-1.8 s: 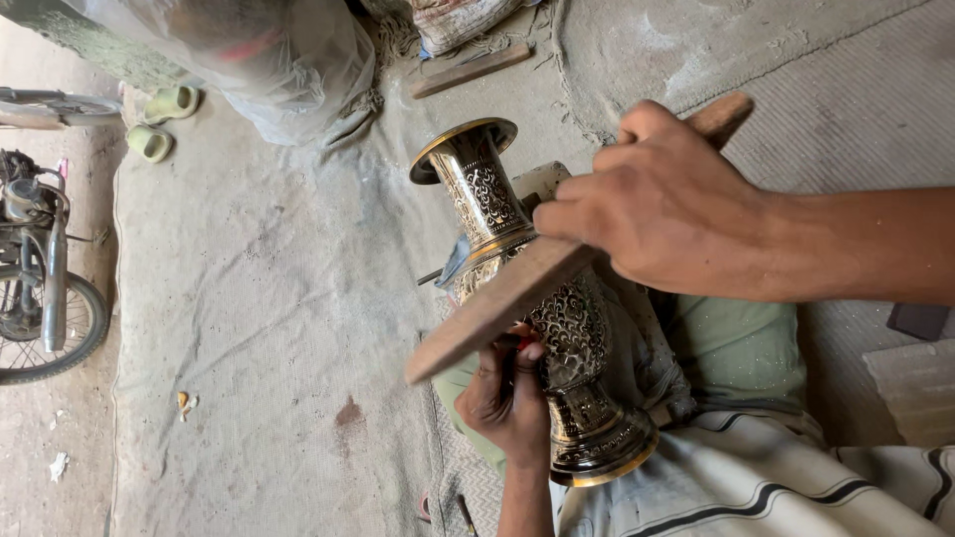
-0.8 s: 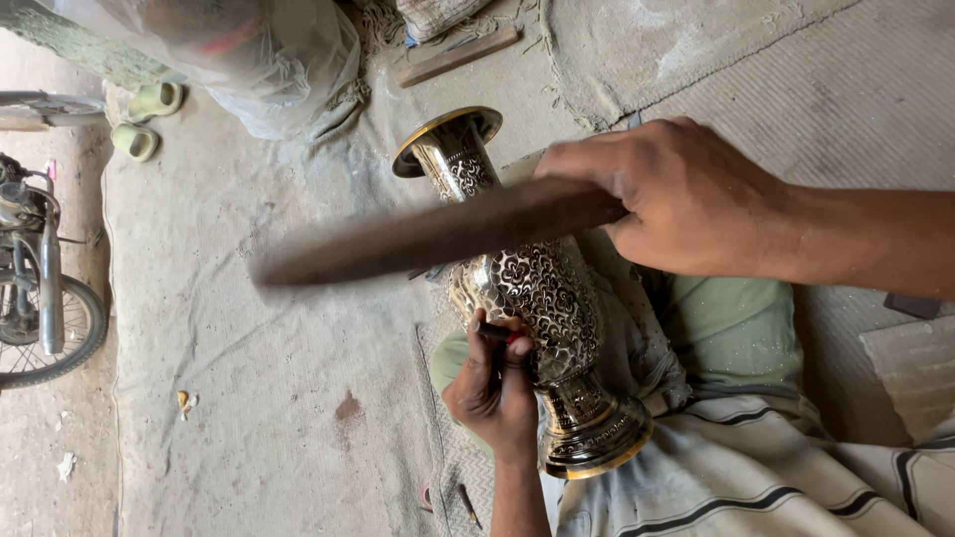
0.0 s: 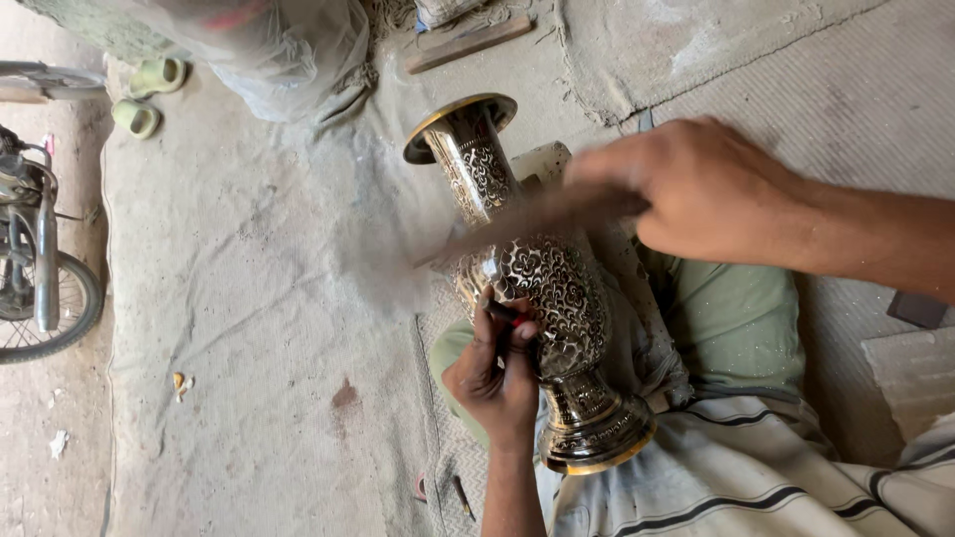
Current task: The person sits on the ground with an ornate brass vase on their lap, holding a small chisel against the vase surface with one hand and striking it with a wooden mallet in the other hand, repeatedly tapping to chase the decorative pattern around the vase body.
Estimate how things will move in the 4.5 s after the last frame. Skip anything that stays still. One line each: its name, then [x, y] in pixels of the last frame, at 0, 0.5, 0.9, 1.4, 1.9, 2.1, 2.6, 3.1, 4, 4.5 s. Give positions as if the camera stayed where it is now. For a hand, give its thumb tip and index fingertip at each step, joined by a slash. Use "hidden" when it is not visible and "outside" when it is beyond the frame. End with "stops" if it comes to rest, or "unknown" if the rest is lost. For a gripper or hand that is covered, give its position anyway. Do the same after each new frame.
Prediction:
long wooden mallet stick: [560, 212] [618, 225] [707, 298] [756, 278] stops
small metal chisel with red band: [512, 318] [521, 318] [456, 393] stops
left hand: [524, 321]/[489, 289] [532, 323]/[507, 296] [460, 404]/[433, 365] [451, 378]/[435, 361] stops
right hand: [633, 209]/[577, 188] [664, 206]/[620, 195] [717, 307]/[709, 266] [718, 299]/[716, 309] [717, 298]/[719, 312] [717, 300]/[722, 314] stops

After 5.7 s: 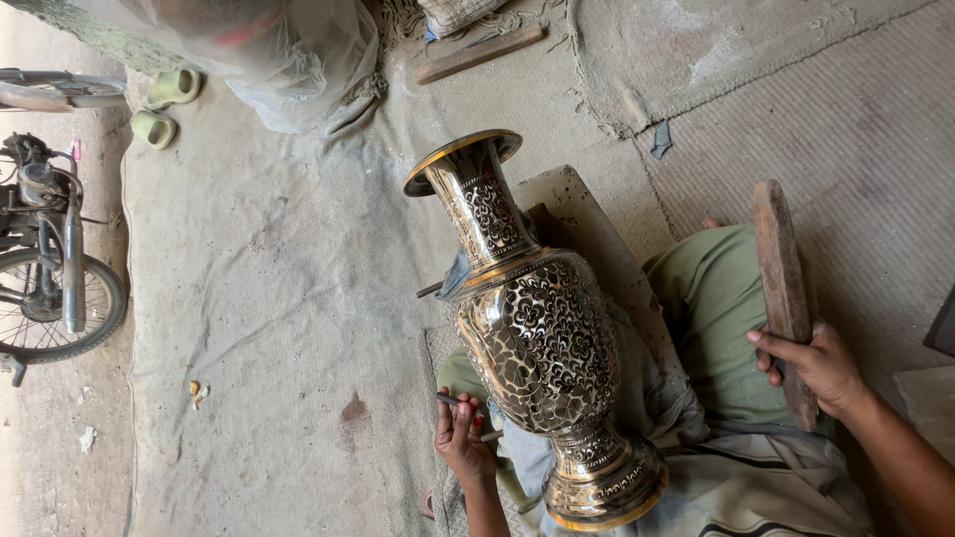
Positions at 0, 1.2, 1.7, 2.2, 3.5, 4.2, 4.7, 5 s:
long wooden mallet stick: [785, 301] [785, 301] [784, 302] [682, 276] [585, 282] [561, 292] [533, 287] [585, 287]
small metal chisel with red band: [470, 412] [469, 413] [469, 413] [511, 370] [510, 357] [496, 365] stops
left hand: [463, 403]/[444, 385] [461, 403]/[441, 385] [461, 403]/[442, 386] [524, 387]/[472, 347] [510, 357]/[505, 345] [506, 369]/[474, 343] [503, 374]/[477, 350] [505, 370]/[494, 354]
right hand: [744, 329]/[748, 338] [745, 330]/[746, 340] [745, 329]/[748, 338] [696, 323]/[707, 282] [610, 255]/[572, 258] [597, 261]/[565, 270] [615, 267]/[577, 264] [607, 252]/[597, 267]

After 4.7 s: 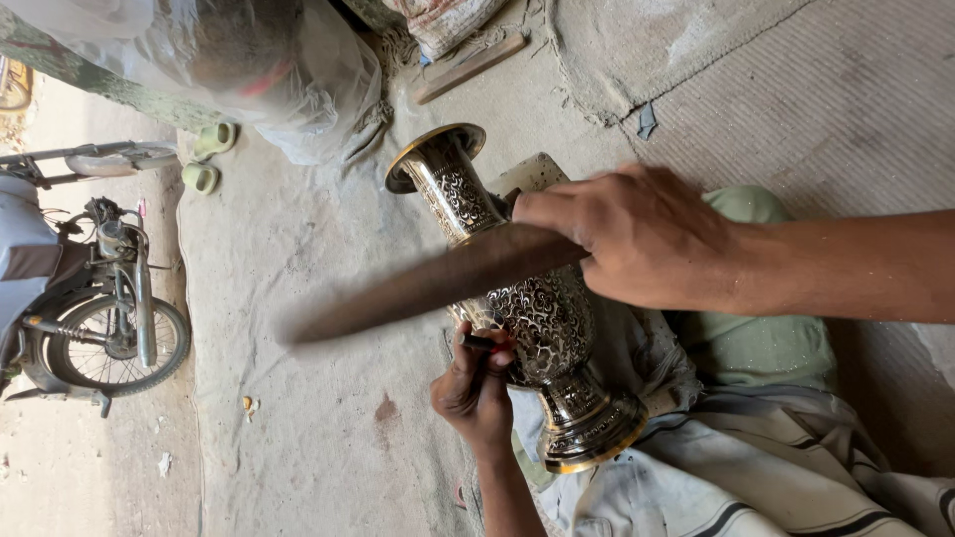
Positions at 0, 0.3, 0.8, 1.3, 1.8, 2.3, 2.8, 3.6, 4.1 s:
long wooden mallet stick: [507, 257] [554, 252] [526, 235] [611, 214] [491, 221] [559, 254] [531, 274] [573, 260] [522, 302]
small metal chisel with red band: [491, 345] [492, 345] [506, 327] [517, 319] [514, 346] [522, 345] [515, 348] [509, 355] [499, 364]
left hand: [502, 348]/[473, 326] [504, 345]/[490, 329] [521, 333]/[483, 301] [532, 329]/[497, 296] [519, 349]/[484, 333] [528, 340]/[516, 332] [527, 351]/[493, 334] [518, 350]/[513, 345] [497, 361]/[505, 360]
right hand: [581, 231]/[544, 231] [571, 217]/[562, 231] [590, 226]/[521, 211] [661, 200]/[631, 200] [555, 247]/[513, 212] [550, 241]/[552, 238] [577, 244]/[531, 254] [591, 239]/[569, 243] [591, 263]/[560, 262]

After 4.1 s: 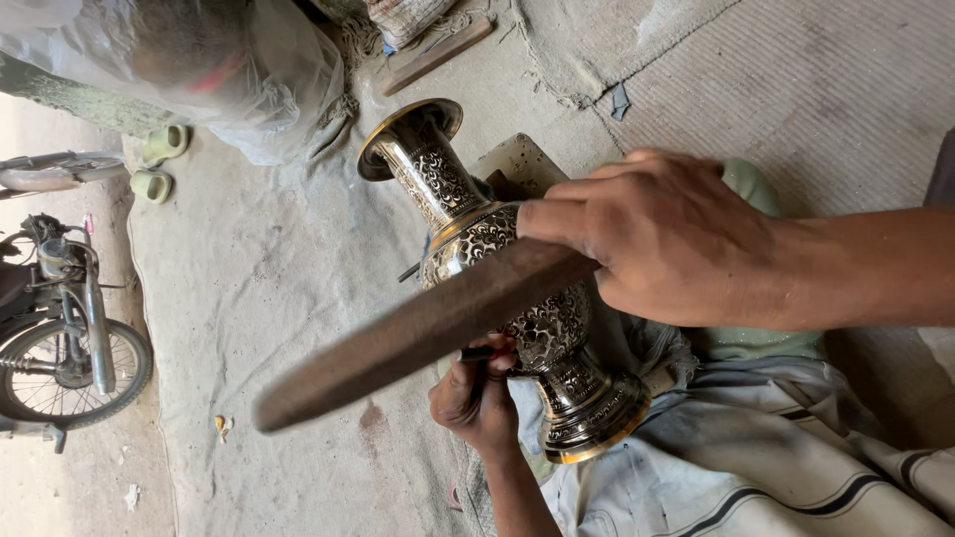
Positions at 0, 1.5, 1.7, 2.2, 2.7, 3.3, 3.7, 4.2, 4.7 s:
long wooden mallet stick: [515, 283] [594, 224] [574, 214] [533, 277] [493, 279] [505, 289] [556, 274] [497, 306] [444, 272]
small metal chisel with red band: [491, 354] [514, 342] [516, 342] [515, 340] [519, 338] [514, 339] [513, 338] [497, 344] [493, 343]
left hand: [489, 351]/[498, 349] [528, 341]/[498, 323] [522, 335]/[490, 325] [525, 331]/[508, 327] [532, 334]/[499, 324] [523, 332]/[514, 327] [515, 336]/[500, 326] [498, 342]/[507, 338] [507, 336]/[489, 326]
right hand: [584, 238]/[553, 239] [646, 212]/[585, 182] [619, 197]/[536, 181] [565, 242]/[513, 251] [577, 254]/[532, 230] [590, 246]/[542, 247] [547, 254]/[531, 261] [547, 268]/[518, 268] [530, 247]/[486, 237]

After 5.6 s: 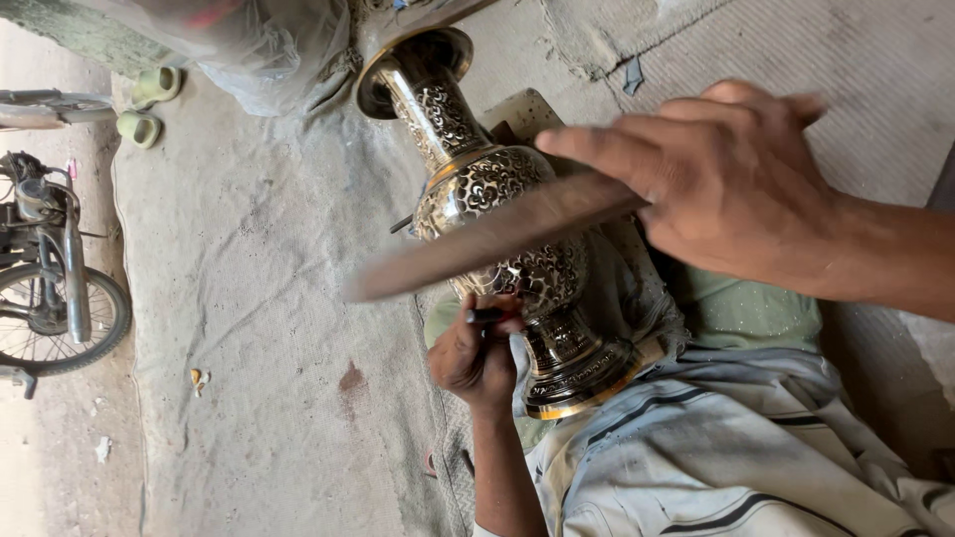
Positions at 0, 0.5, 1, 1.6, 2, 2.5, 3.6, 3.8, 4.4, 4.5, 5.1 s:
long wooden mallet stick: [589, 198] [511, 242] [594, 218] [603, 228] [614, 233] [492, 213] [666, 219] [688, 206] [734, 204] [850, 148] [787, 196]
small metal chisel with red band: [495, 316] [475, 329] hidden hidden hidden [475, 322] [536, 298] [551, 293] [571, 280] stops
left hand: [499, 307]/[473, 290] [467, 325]/[468, 312] [452, 341]/[466, 332] [458, 350]/[464, 355] [463, 340]/[464, 343] [476, 323]/[451, 306] [531, 297]/[549, 277] [539, 294]/[557, 283] [539, 306]/[562, 297] [549, 301]/[572, 271] [544, 294]/[570, 254]
right hand: [646, 182]/[566, 142] [597, 210]/[521, 194] [573, 210]/[575, 217] [557, 214]/[585, 218] [584, 211]/[587, 211] [607, 193]/[553, 182] [714, 209]/[665, 176] [756, 187]/[710, 169] [789, 191]/[744, 177] [773, 196]/[749, 171] [787, 202]/[773, 165]

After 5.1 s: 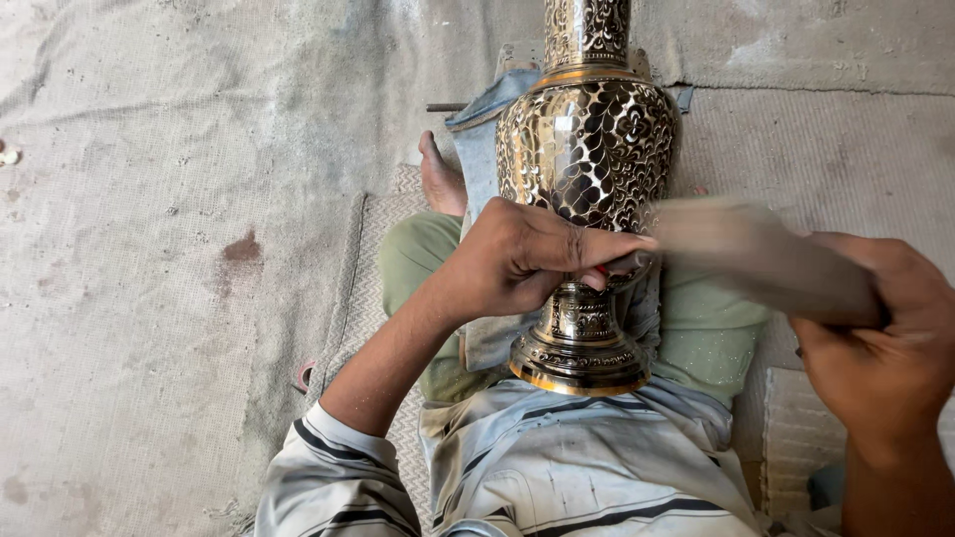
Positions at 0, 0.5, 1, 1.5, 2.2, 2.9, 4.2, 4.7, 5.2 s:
long wooden mallet stick: [806, 279] [784, 282] [733, 213] [869, 156] [663, 240] [651, 203] [623, 213] [701, 258] [730, 204]
small metal chisel with red band: [613, 265] [603, 266] [594, 248] [557, 250] [493, 230] [504, 247] [480, 262] [493, 255] [507, 247]
left hand: [559, 266]/[638, 240] [554, 273]/[623, 244] [550, 260]/[610, 222] [543, 260]/[578, 225] [498, 248]/[481, 179] [479, 239]/[520, 219] [455, 259]/[471, 247] [434, 267]/[450, 239] [492, 256]/[514, 221]
right hand: [799, 284]/[815, 248] [794, 272]/[805, 264] [786, 252]/[777, 214] [733, 197]/[738, 155] [662, 286]/[698, 239] [714, 216]/[688, 167] [714, 256]/[715, 221] [743, 265]/[730, 208] [761, 225]/[744, 167]

